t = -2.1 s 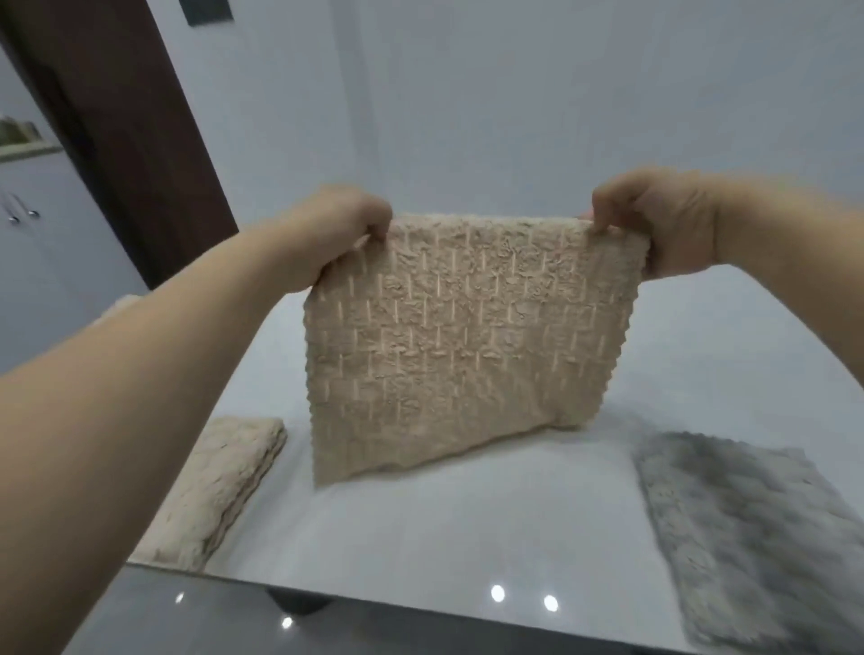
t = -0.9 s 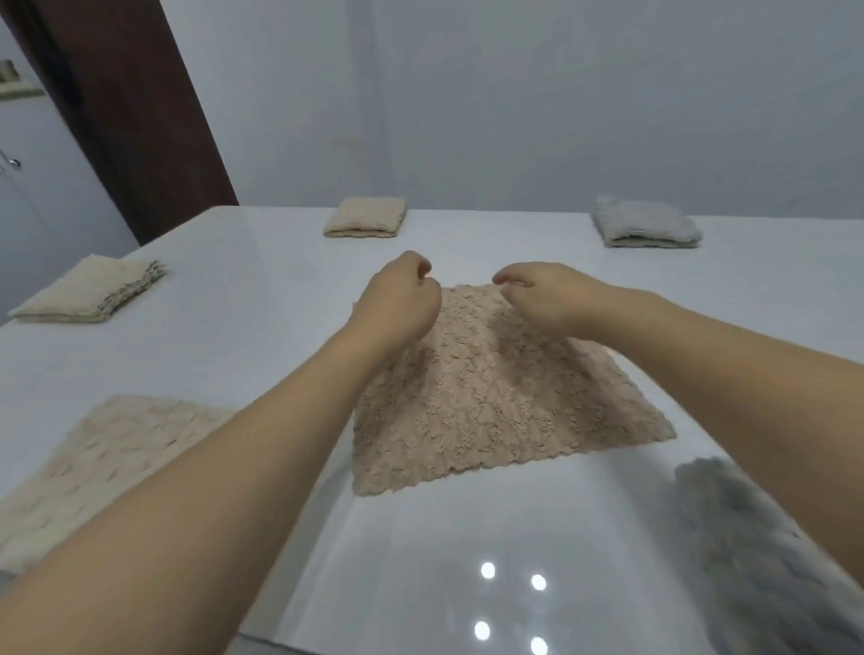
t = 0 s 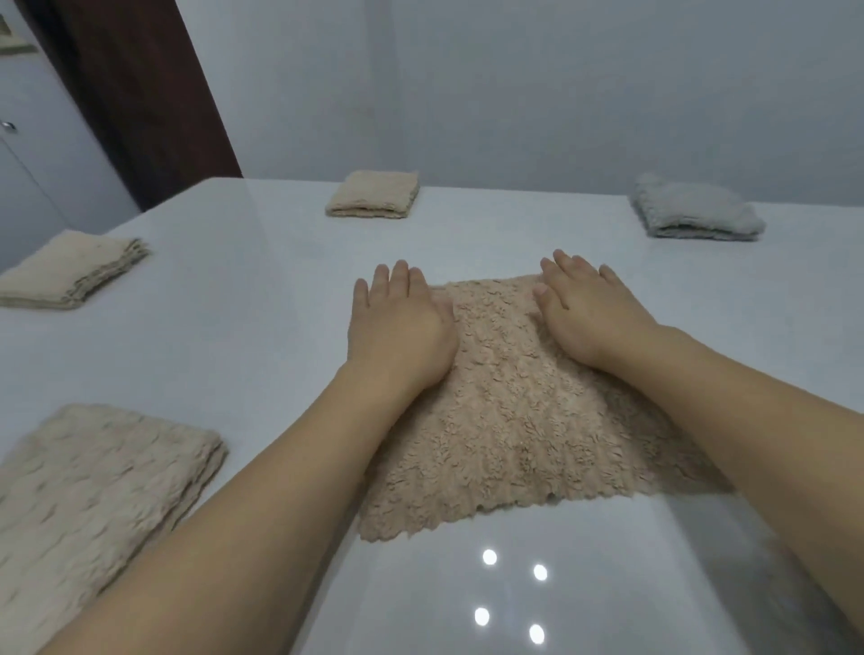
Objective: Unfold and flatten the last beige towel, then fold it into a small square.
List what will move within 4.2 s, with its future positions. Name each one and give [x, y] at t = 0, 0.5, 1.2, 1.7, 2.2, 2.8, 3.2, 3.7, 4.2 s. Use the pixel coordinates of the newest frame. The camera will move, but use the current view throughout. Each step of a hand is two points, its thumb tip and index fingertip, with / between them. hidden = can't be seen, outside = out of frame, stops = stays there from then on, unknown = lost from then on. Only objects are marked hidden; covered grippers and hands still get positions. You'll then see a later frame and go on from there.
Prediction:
beige textured towel: [502, 392] [502, 378] [505, 384] [517, 383] [523, 395] [490, 338] [487, 347] stops
left hand: [434, 296]/[405, 267] [446, 345]/[410, 309] [475, 452]/[441, 379] [472, 452]/[454, 460] [466, 445]/[438, 480] [407, 300]/[397, 300] [399, 306]/[392, 311] [399, 312]/[388, 313] [389, 315]/[372, 334]
right hand: [540, 282]/[544, 255] [551, 325]/[559, 286] [580, 396]/[572, 342] [578, 507]/[573, 477] [644, 394]/[643, 399] [569, 276]/[566, 283] [558, 279]/[557, 282] [556, 295]/[558, 291] [548, 300]/[568, 293]

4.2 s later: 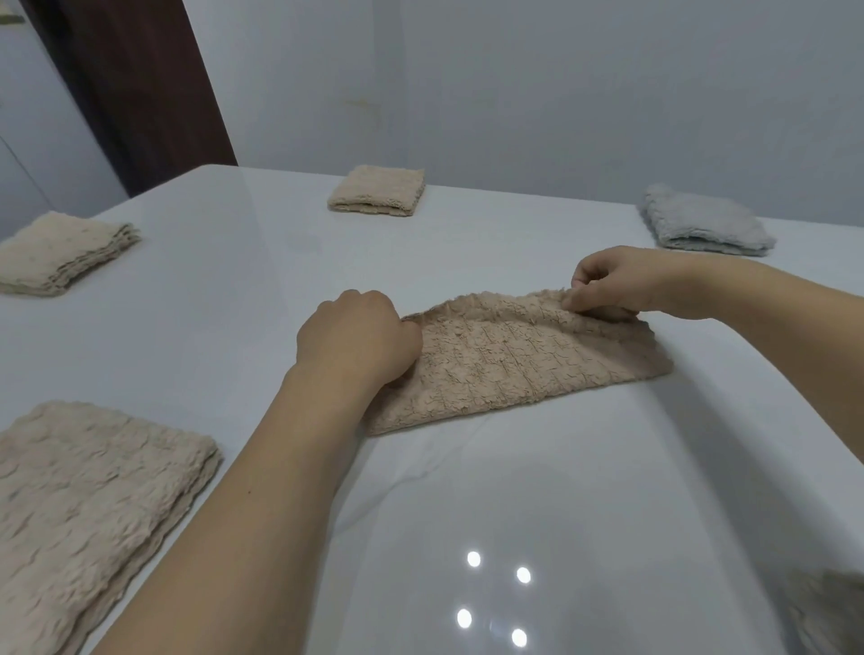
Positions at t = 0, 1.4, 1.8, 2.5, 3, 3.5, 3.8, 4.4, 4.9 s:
beige textured towel: [502, 357] [613, 293] [539, 365] [542, 366] [548, 367] [542, 368] stops
left hand: [397, 317]/[379, 337] [419, 228]/[400, 246] [413, 292]/[407, 278] [514, 333]/[483, 292] [532, 338]/[513, 296] [514, 333]/[499, 294] [475, 344]/[468, 306] [413, 297]/[401, 341] [393, 344]/[412, 333]
right hand: [562, 309]/[583, 302] [857, 192]/[798, 226] [654, 286]/[662, 303] [574, 329]/[575, 299] [581, 325]/[575, 290] [580, 328]/[584, 295] [605, 339]/[602, 304] [621, 337]/[623, 304] [497, 412]/[488, 414]

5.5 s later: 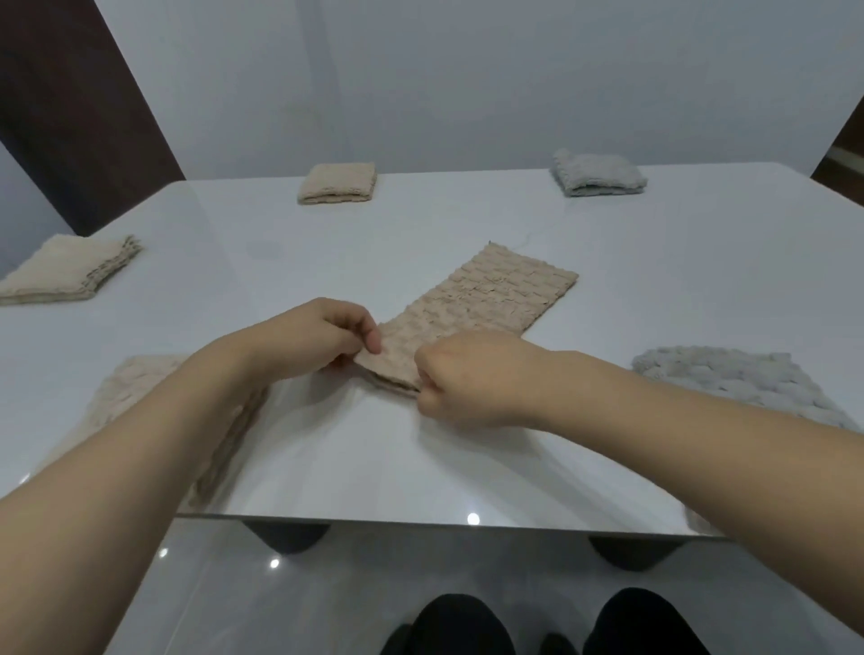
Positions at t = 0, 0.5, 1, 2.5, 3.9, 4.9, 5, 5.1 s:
beige textured towel: [466, 308] [468, 325] [499, 305] [496, 307] [480, 287] [479, 274] stops
left hand: [349, 347]/[376, 354] [412, 319]/[408, 322] [490, 246]/[478, 263] [465, 289]/[451, 300] [427, 286]/[446, 282] [475, 299]/[467, 291] stops
right hand: [419, 386]/[438, 383] [505, 323]/[482, 330] [538, 279]/[550, 289] [471, 246]/[489, 261] [486, 230]/[505, 243] [493, 225]/[510, 236] stops

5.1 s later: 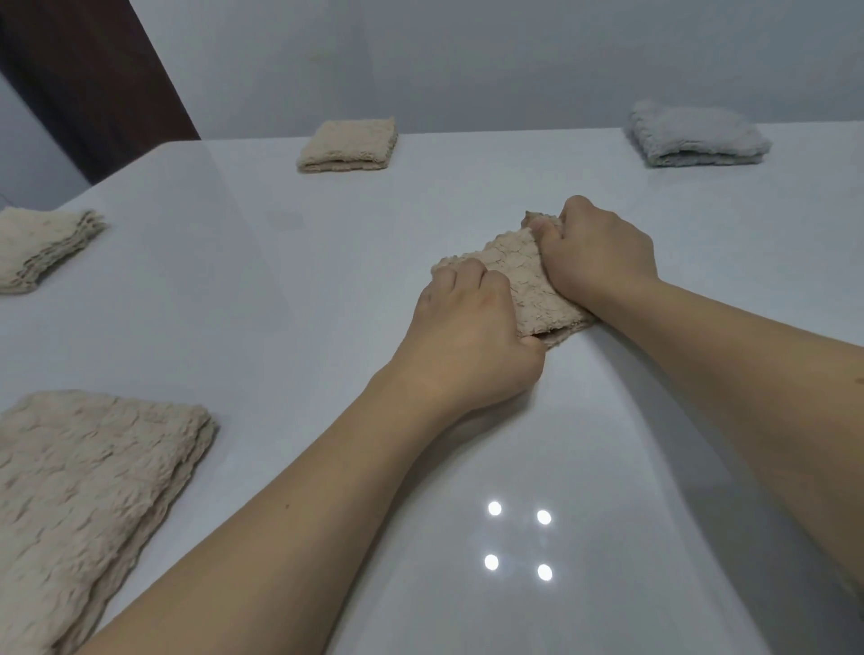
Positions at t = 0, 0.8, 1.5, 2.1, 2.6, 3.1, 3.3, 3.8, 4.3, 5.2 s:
beige textured towel: [524, 285] [516, 290] [519, 293] [524, 275] [560, 163] [740, 174] [802, 194] outside outside outside
left hand: [520, 329]/[502, 303] [524, 360]/[517, 326] [536, 346]/[505, 319] [453, 219]/[402, 227] [505, 128]/[535, 167] [676, 111]/[676, 145] [741, 130]/[739, 163] [852, 179]/[847, 207] outside outside
right hand: [545, 211]/[569, 225] [548, 209]/[568, 226] [545, 206]/[568, 229] [559, 174]/[567, 210] [601, 33]/[596, 85] [781, 79]/[783, 131] [841, 103]/[840, 151] outside outside outside

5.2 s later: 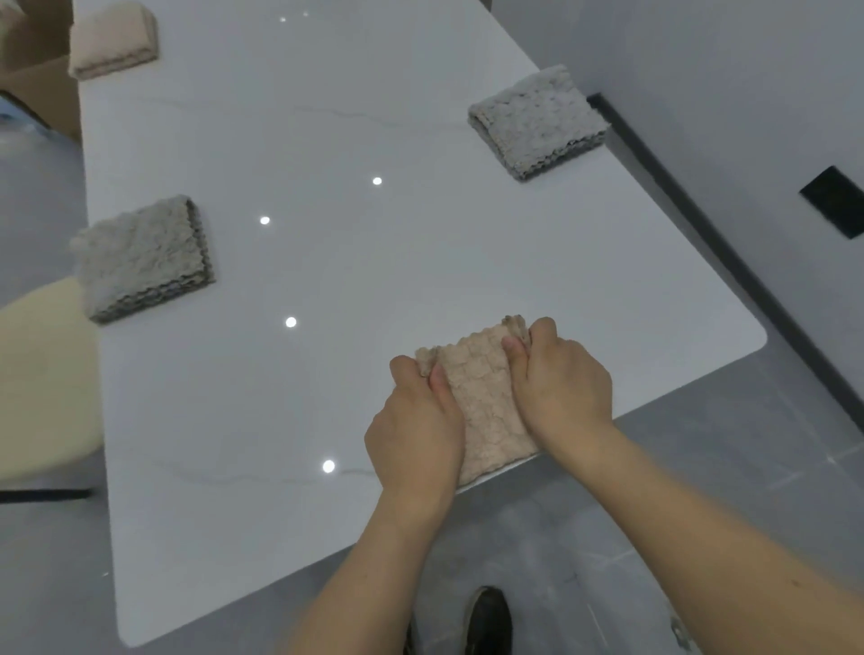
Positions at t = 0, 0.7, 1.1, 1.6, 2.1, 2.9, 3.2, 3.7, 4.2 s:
beige textured towel: [485, 402] [483, 405] [483, 406] [485, 393] [478, 396] [492, 404] [488, 403] [490, 423] [490, 423]
left hand: [427, 363]/[417, 383] [404, 368]/[380, 347] [396, 366]/[371, 339] [438, 366]/[405, 331] [441, 394]/[401, 350] [490, 361]/[515, 320] [461, 330]/[477, 292] [479, 239]/[450, 202] [485, 145]/[447, 122]
right hand: [514, 333]/[537, 349] [532, 337]/[533, 297] [542, 330]/[538, 291] [512, 350]/[501, 306] [527, 353]/[523, 310] [527, 399]/[572, 376] [558, 395]/[601, 367] [576, 257]/[584, 216] [592, 100]/[588, 71]

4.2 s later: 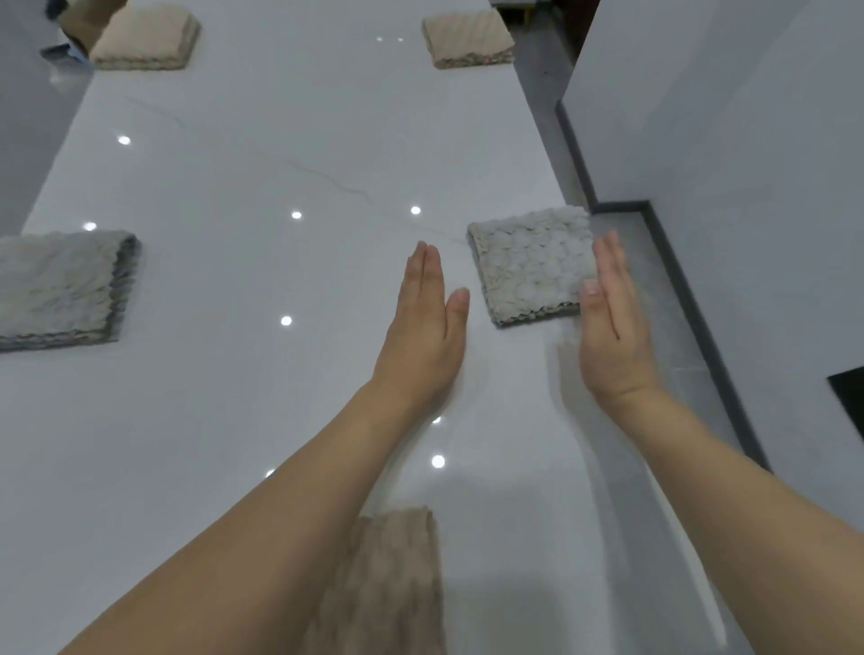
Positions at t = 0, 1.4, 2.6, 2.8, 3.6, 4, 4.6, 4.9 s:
folded gray towel: [61, 288] [61, 288] [61, 288] [61, 288] [61, 288] [79, 293] [95, 301] [82, 297]
left hand: [456, 289]/[426, 246] [493, 202]/[495, 179] [422, 214]/[422, 181] [381, 220]/[378, 183] [9, 220]/[7, 175] outside/[7, 217] outside [62, 226]/[110, 208]
right hand: [589, 281]/[598, 242] [652, 256]/[688, 253] [534, 273]/[579, 249] [467, 253]/[506, 218] [119, 262]/[148, 223] [45, 257]/[87, 222] [141, 308]/[208, 299] [14, 292]/[100, 294]

